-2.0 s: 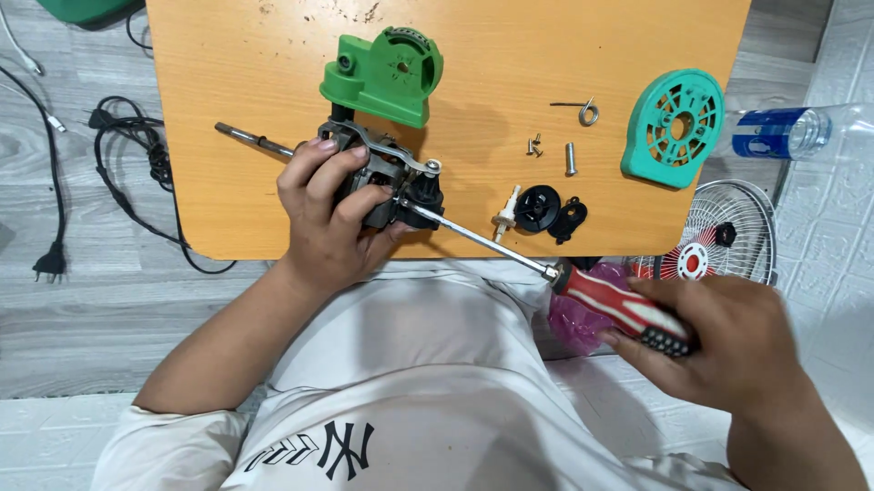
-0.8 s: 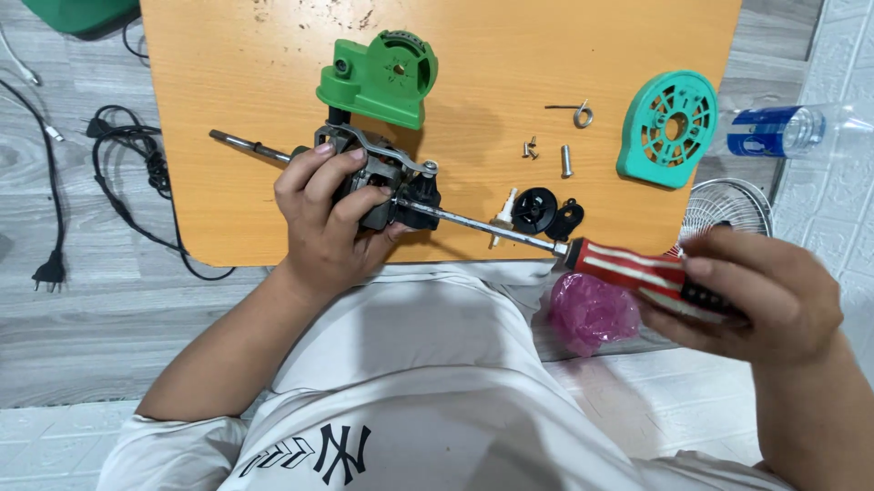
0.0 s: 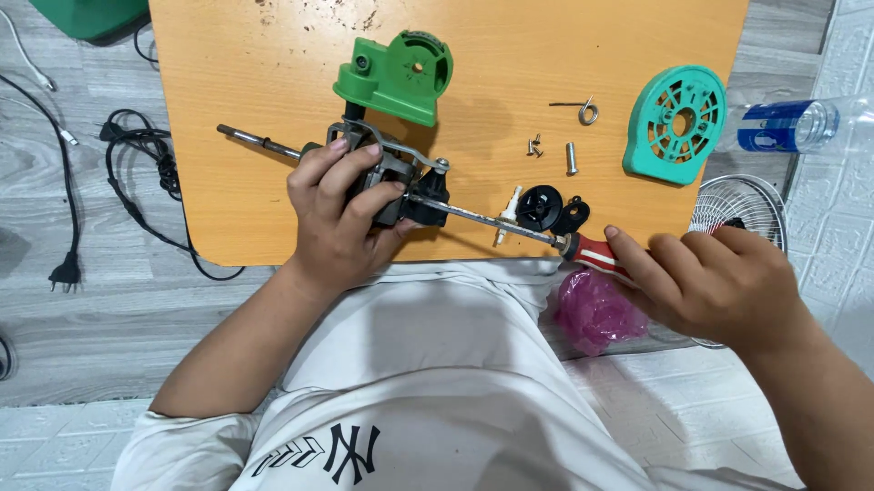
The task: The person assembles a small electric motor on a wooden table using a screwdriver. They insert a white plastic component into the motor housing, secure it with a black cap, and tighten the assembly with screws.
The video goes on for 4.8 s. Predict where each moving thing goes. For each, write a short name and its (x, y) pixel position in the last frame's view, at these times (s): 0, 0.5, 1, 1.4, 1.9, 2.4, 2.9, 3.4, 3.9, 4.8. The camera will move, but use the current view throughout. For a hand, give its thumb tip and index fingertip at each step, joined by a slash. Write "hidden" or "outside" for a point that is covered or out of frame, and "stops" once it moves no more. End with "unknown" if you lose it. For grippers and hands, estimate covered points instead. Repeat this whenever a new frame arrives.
electric motor with green bracket: (374, 169) (377, 172) (375, 170) (381, 168) (375, 172) (357, 130) (368, 115) (381, 110) stops
screwdriver with flag-pattern handle: (568, 245) (567, 258) (570, 255) (562, 269) (614, 283) (639, 254) (661, 200) (660, 168) (640, 169) (661, 174)
black plastic gearbox cap: (571, 217) (571, 217) (571, 217) (571, 217) (571, 217) (571, 217) (571, 217) (571, 217) (571, 217) (596, 229)
left hand: (422, 208)/(401, 186) (425, 211)/(404, 188) (419, 210)/(401, 189) (429, 217)/(412, 188) (427, 216)/(399, 180) (422, 151)/(387, 101) (442, 117)/(401, 65) (565, 465)/(578, 453) (494, 395)/(506, 391) (499, 238)/(510, 215)
right hand: (616, 250)/(622, 224) (620, 308)/(607, 263) (652, 265)/(608, 269) (633, 274)/(583, 282) (671, 327)/(609, 297) (668, 309)/(641, 262) (645, 253)/(667, 224) (634, 219)/(685, 193) (606, 226)/(652, 196) (568, 236)/(591, 204)

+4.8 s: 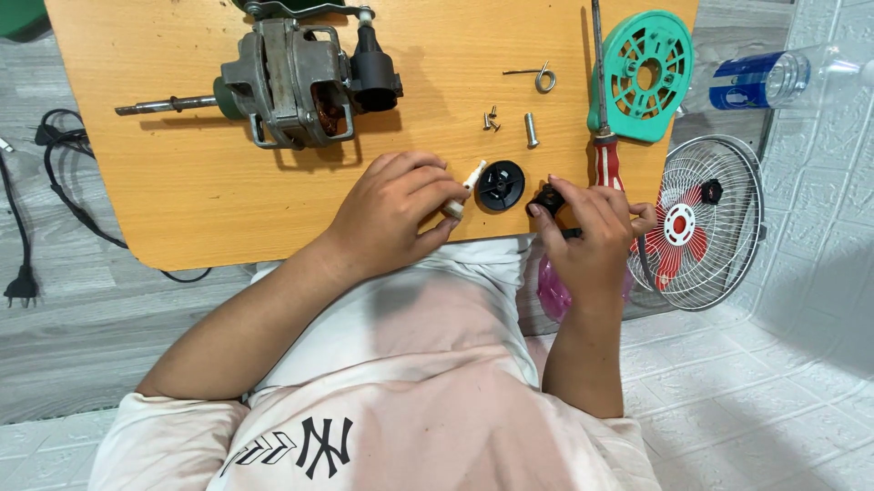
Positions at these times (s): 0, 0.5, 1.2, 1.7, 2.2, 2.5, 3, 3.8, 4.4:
white plastic gear shaft: (462, 195) (464, 195) (448, 194) (443, 210) (446, 218) (443, 218) (443, 223) (437, 237) (417, 192)
left hand: (453, 218)/(461, 193) (460, 217)/(482, 170) (454, 211)/(461, 170) (443, 227)/(445, 191) (434, 227)/(424, 182) (439, 229)/(426, 199) (438, 222)/(422, 216) (434, 235)/(416, 225) (406, 187)/(385, 160)
right hand: (526, 211)/(545, 176) (529, 197)/(547, 167) (512, 193)/(519, 163) (480, 207)/(473, 194) (463, 227)/(471, 221) (458, 229)/(464, 222) (451, 247)/(460, 232) (443, 253)/(449, 247) (429, 230)/(420, 246)

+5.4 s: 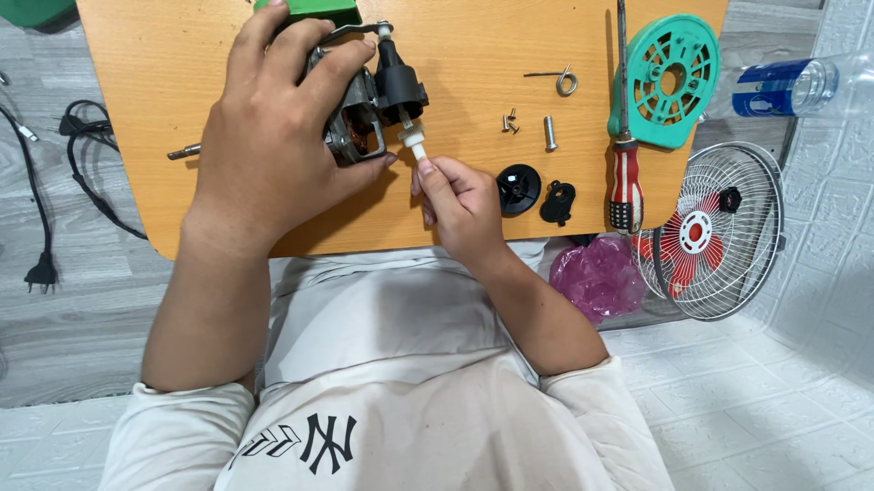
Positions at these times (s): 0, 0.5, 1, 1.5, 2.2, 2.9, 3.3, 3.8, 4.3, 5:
electric motor with green bracket: (325, 109) (335, 120) (341, 124) (342, 129) (341, 128) (341, 130) stops
white plastic gear shaft: (412, 138) (420, 126) (426, 119) (433, 130) (436, 140) stops
black plastic gearbox cap: (557, 203) (557, 203) (557, 203) (557, 203) (562, 201) (557, 247) (545, 246) (497, 193) (431, 172) (418, 146)
left hand: (371, 144)/(369, 44) (380, 150)/(375, 49) (382, 150)/(376, 66) (401, 146)/(372, 57) (389, 148)/(371, 63) (389, 150)/(368, 68) (393, 149)/(373, 68) (393, 150)/(370, 69) (386, 154)/(376, 70) (384, 162)/(374, 76)
right hand: (423, 167)/(415, 196) (430, 148)/(424, 181) (427, 135)/(426, 171) (447, 145)/(415, 177) (551, 221)/(581, 197) (554, 248)/(558, 260) (524, 259)/(537, 265) (483, 220)/(513, 179) (435, 186)/(431, 154) (429, 162)/(423, 141)

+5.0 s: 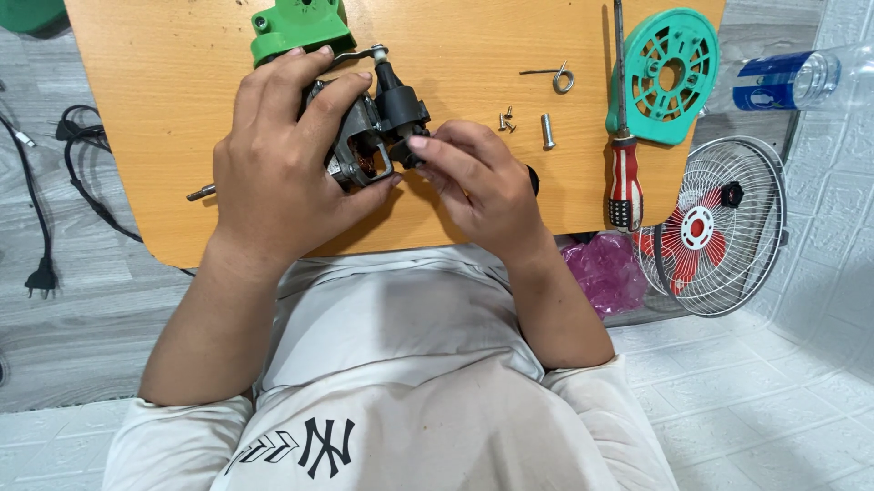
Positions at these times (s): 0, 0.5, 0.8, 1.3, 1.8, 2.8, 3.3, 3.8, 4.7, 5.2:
electric motor with green bracket: (328, 136) (329, 138) (330, 138) (330, 138) (329, 136) (336, 133) (329, 120) (313, 144) (381, 205) (337, 206)
white plastic gear shaft: (421, 144) (421, 144) (421, 144) (421, 144) (421, 144) (428, 162) (422, 164) (444, 212) (340, 245) (297, 281)
black plastic gearbox cap: (408, 147) (409, 139) (407, 135) (407, 137) (406, 136) (415, 139) (407, 137) (412, 183) (315, 204) (268, 251)
left hand: (377, 164)/(363, 76) (379, 164)/(364, 77) (381, 162)/(367, 77) (386, 161)/(364, 79) (381, 161)/(364, 78) (405, 145)/(399, 66) (387, 143)/(402, 70) (387, 195)/(405, 134) (317, 221)/(267, 135) (275, 258)/(185, 163)
right hand: (423, 163)/(415, 142) (416, 152)/(422, 147) (423, 141)/(432, 135) (411, 147)/(426, 123) (418, 137)/(420, 111) (426, 154)/(443, 104) (427, 147)/(443, 90) (406, 193)/(420, 117) (357, 279)/(397, 152) (335, 265)/(317, 154)

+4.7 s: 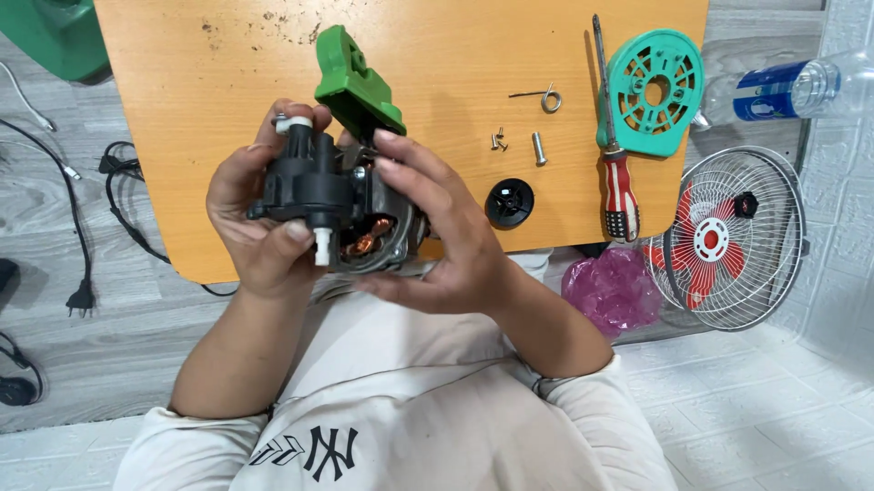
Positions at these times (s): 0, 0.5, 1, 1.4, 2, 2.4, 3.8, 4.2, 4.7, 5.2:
electric motor with green bracket: (369, 215) (334, 219) (330, 165) (314, 123) (328, 113) (328, 121) (348, 112) stops
screwdriver with flag-pattern handle: (613, 150) (613, 150) (613, 150) (613, 150) (607, 148) (618, 155) (653, 196) (643, 188) (653, 195) (588, 237)
white plastic gear shaft: (322, 245) (294, 282) (309, 236) (320, 198) (348, 183) (354, 194) (393, 177) stops
black plastic gearbox cap: (309, 215) (272, 259) (290, 221) (300, 192) (328, 182) (335, 193) (376, 183) stops
small metal screw: (503, 145) (503, 145) (503, 145) (503, 145) (503, 145) (503, 145) (503, 145) (501, 148) (504, 149) (418, 232)
left hand: (314, 231)/(266, 158) (282, 268)/(202, 185) (296, 220)/(264, 171) (311, 195)/(264, 156) (345, 168)/(286, 144) (361, 173)/(280, 139) (404, 187)/(345, 149) (396, 192)/(348, 164) (396, 205)/(365, 192) (424, 245)/(401, 205)
right hand: (354, 284)/(382, 168) (337, 274)/(315, 174) (352, 179)/(283, 153) (357, 136)/(293, 103) (572, 185)/(613, 149) (606, 186)/(640, 165) (769, 232)/(798, 215) (758, 219)/(781, 201) (777, 230)/(799, 208) (721, 250)/(735, 213)

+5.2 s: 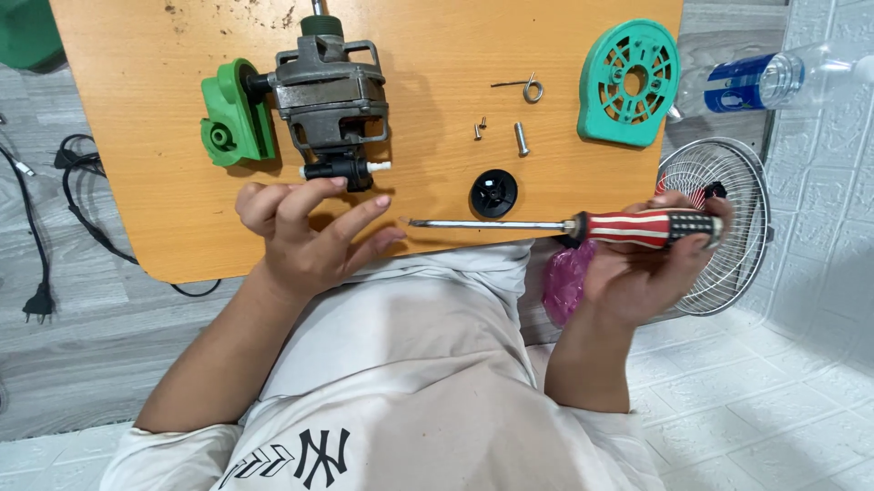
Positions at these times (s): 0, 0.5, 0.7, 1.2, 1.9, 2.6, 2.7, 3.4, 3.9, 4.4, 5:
screwdriver with flag-pattern handle: (574, 226) (553, 224) (550, 225) (547, 227) (544, 232) (542, 217) (540, 215) (544, 227) (548, 227) (548, 166) (531, 161)
small metal screw: (407, 222) (386, 232) (384, 233) (384, 227) (392, 225) (392, 234) (391, 234) (384, 228) (390, 237) (391, 156) (370, 164)
left hand: (412, 236)/(387, 195) (387, 230)/(381, 216) (380, 226)/(379, 216) (395, 226)/(381, 216) (390, 213)/(383, 219) (389, 222)/(383, 224) (392, 230)/(385, 223) (386, 227)/(387, 217) (388, 234)/(389, 205) (360, 180)/(326, 151) (352, 182)/(321, 154)
right hand: (703, 238)/(716, 202) (692, 226)/(697, 191) (685, 226)/(691, 194) (674, 237)/(702, 204) (643, 251)/(691, 217) (642, 211)/(645, 185) (641, 207)/(645, 181) (655, 233)/(664, 199) (652, 228)/(649, 196) (641, 171)/(660, 144) (624, 161)/(643, 131)

